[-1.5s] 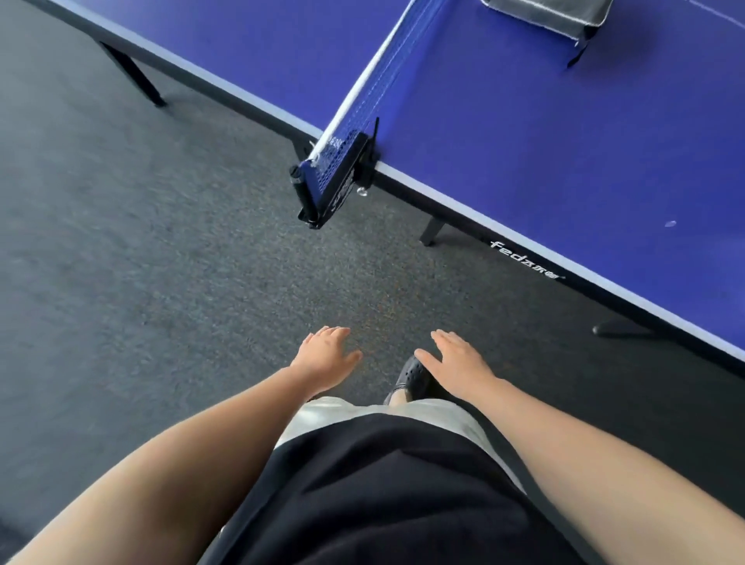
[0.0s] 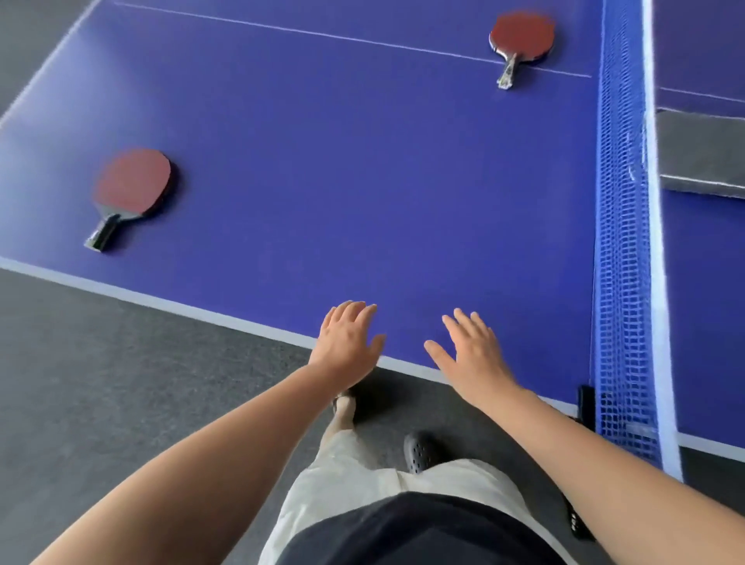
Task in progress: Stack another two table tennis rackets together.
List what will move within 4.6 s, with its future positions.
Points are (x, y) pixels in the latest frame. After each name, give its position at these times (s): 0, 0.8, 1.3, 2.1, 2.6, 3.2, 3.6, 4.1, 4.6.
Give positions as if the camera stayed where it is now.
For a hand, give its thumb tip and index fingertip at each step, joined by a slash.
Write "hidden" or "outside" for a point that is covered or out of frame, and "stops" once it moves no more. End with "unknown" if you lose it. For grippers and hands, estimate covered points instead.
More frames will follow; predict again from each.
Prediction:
red table tennis racket: (520, 41) (520, 41) (520, 41) (516, 53) (486, 125) (297, 198) (156, 197) (125, 179) (121, 181)
left hand: (381, 331)/(371, 302) (428, 122)/(420, 102) (462, 80)/(452, 63) (458, 84)/(452, 65) (430, 148)/(414, 133) (276, 218)/(276, 214) (123, 211)/(127, 202) (87, 180)/(92, 167) (92, 183)/(78, 179)
right hand: (430, 340)/(447, 314) (482, 139)/(498, 129) (491, 68)/(512, 60) (511, 84)/(517, 73) (475, 161)/(483, 150) (296, 250)/(305, 227) (171, 207)/(205, 198) (144, 191)/(145, 185) (137, 188)/(144, 187)

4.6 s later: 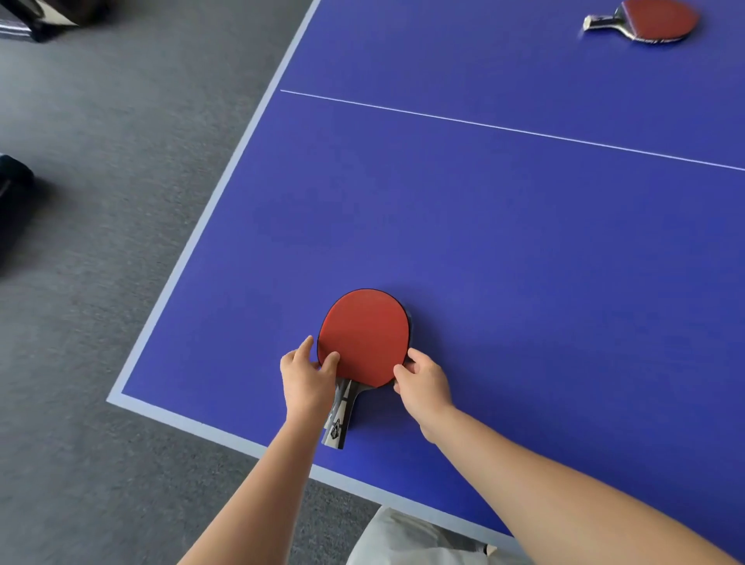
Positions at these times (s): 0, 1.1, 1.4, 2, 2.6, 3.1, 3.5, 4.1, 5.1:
red table tennis racket: (362, 344) (429, 375) (529, 471) outside outside outside outside outside outside
red table tennis racket: (363, 350) (429, 379) (519, 470) outside outside outside outside outside outside
left hand: (336, 352)/(307, 337) (408, 439)/(394, 434) (492, 529)/(474, 511) outside outside outside outside outside outside
right hand: (399, 367)/(393, 355) (478, 471)/(500, 435) outside/(574, 554) outside outside outside outside outside outside

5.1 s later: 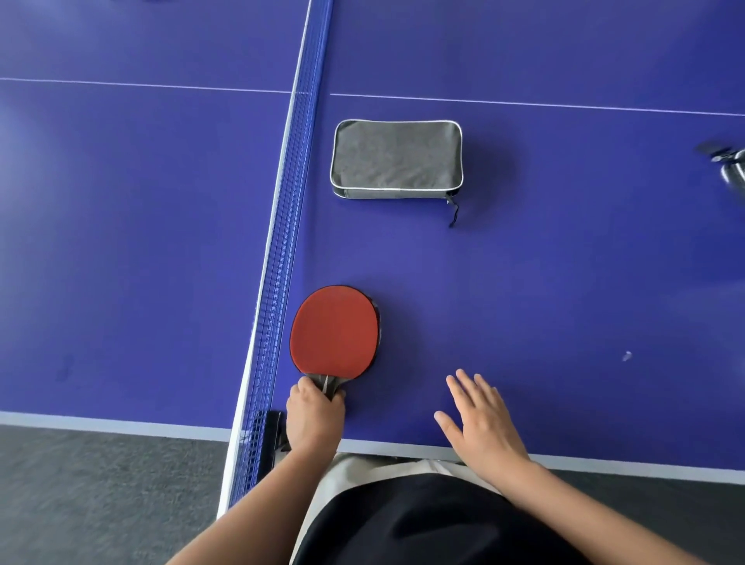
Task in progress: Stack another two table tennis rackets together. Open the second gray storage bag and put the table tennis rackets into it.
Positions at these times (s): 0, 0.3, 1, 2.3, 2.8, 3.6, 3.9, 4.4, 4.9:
red table tennis racket: (340, 341) (340, 338) (360, 354) stops
gray zippered storage bag with white piping: (739, 171) (739, 171) (739, 171) (736, 214) (735, 226) (599, 276) (546, 308) (489, 356) (498, 347)
left hand: (339, 390)/(317, 391) (347, 389)/(302, 380) (544, 325)/(527, 303) outside outside (700, 256)/(710, 249) (600, 312)/(621, 302) (497, 373)/(496, 363) (607, 374)/(556, 335)
right hand: (446, 410)/(451, 372) (453, 405)/(462, 367) (656, 346)/(645, 326) outside outside outside (699, 276)/(701, 247) (607, 351)/(590, 342) (589, 371)/(621, 350)

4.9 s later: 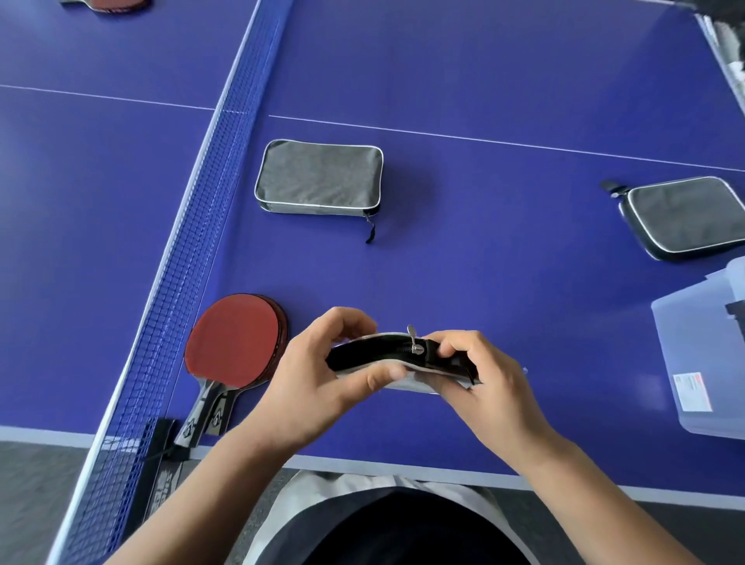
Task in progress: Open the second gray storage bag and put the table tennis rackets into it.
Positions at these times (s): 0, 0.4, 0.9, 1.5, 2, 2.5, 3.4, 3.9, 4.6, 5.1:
gray zippered storage bag with white piping: (413, 362) (470, 355) (474, 343) (470, 364) (475, 369) (459, 365) (458, 374) (455, 353) (467, 350) (456, 362)
left hand: (404, 369)/(379, 335) (435, 324)/(436, 331) (367, 298)/(365, 311) (412, 320)/(415, 326) (413, 329)/(415, 341) (429, 331)/(425, 349) (375, 308)/(370, 324) (377, 299)/(372, 313) (488, 385)/(467, 365) (461, 361)/(456, 370)
right hand: (420, 373)/(440, 352) (451, 362)/(462, 341) (480, 361)/(511, 327) (460, 354)/(458, 335) (476, 371)/(491, 359) (475, 376)/(483, 357) (463, 382)/(461, 368) (476, 356)/(481, 358) (464, 337)/(481, 331) (477, 333)/(473, 333)

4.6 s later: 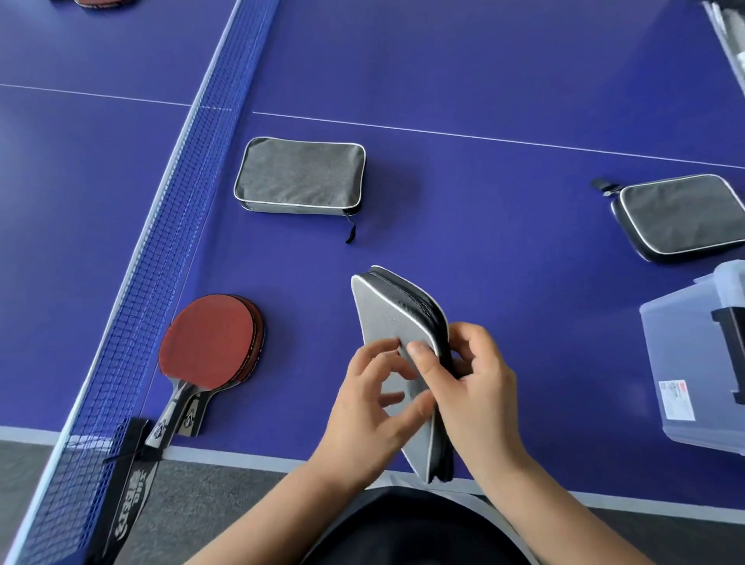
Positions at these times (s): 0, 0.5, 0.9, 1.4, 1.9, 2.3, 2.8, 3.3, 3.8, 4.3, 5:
red table tennis racket: (205, 347) (205, 347) (205, 347) (205, 347) (205, 347) (205, 347) (205, 347) (205, 347) (204, 347) (212, 347) (410, 366)
red table tennis racket: (244, 360) (244, 360) (244, 360) (244, 360) (244, 360) (244, 360) (244, 360) (244, 360) (240, 356) (216, 354) (422, 371)
gray zippered storage bag with white piping: (410, 363) (406, 373) (402, 380) (406, 385) (409, 394) (411, 389) (408, 389) stops
left hand: (436, 397)/(420, 376) (417, 371)/(409, 380) (408, 358)/(400, 369) (399, 355)/(395, 368) (366, 388)/(350, 354) (320, 391)/(314, 349) (373, 420)/(362, 372) (338, 407)/(320, 362) (215, 406)/(177, 402) (218, 400)/(193, 405) (415, 427)/(395, 428)
right hand: (414, 348)/(433, 342) (433, 342)/(430, 342) (418, 369)/(427, 343) (422, 381)/(427, 365) (455, 382)/(451, 350) (511, 376)/(509, 353) (435, 411)/(449, 379) (421, 409)/(441, 371) (371, 404)/(401, 370) (400, 420)/(428, 385) (493, 383)/(503, 359)

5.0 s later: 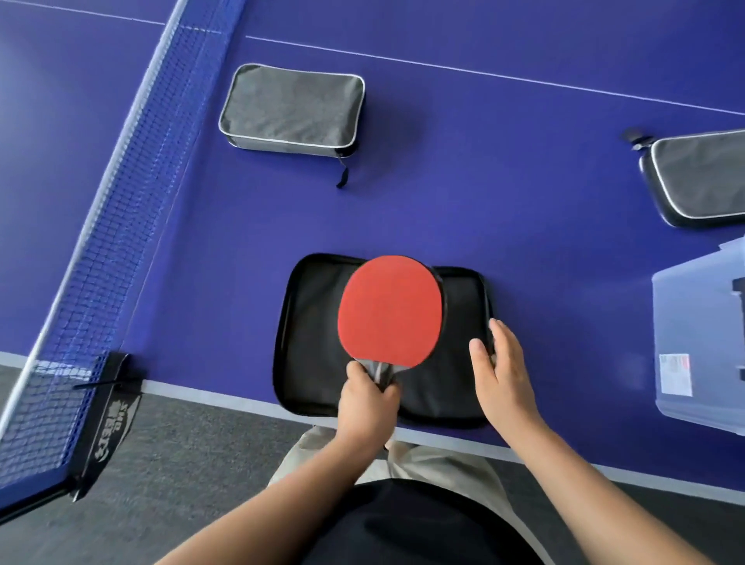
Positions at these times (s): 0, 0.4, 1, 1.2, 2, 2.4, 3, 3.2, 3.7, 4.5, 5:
red table tennis racket: (389, 318) (446, 321) (444, 321) (444, 321) (443, 318) (443, 317) (450, 320) (504, 313) hidden hidden hidden
red table tennis racket: (398, 322) (453, 325) hidden hidden hidden hidden hidden hidden hidden hidden hidden
gray zippered storage bag with white piping: (382, 341) (382, 341) (382, 341) (382, 341) (382, 341) (389, 335) (436, 339) (448, 333) (448, 343) (461, 338) (475, 348)
left hand: (391, 380)/(370, 379) (448, 379)/(432, 377) (456, 379)/(427, 376) (455, 376)/(421, 367) (408, 337)/(395, 326) (318, 336)/(274, 320) (413, 375)/(398, 320) (498, 394)/(486, 336) (471, 381)/(464, 332) (404, 302)/(384, 296) (377, 304)/(381, 302)
right hand: (477, 342)/(492, 318) (484, 331)/(498, 313) (479, 331)/(491, 313) (478, 332)/(492, 313) (463, 346)/(481, 319) (425, 359)/(430, 331) (453, 351)/(459, 321) (496, 350)/(495, 320) (494, 354)/(503, 332) (484, 342)/(502, 311) (506, 370)/(518, 325)

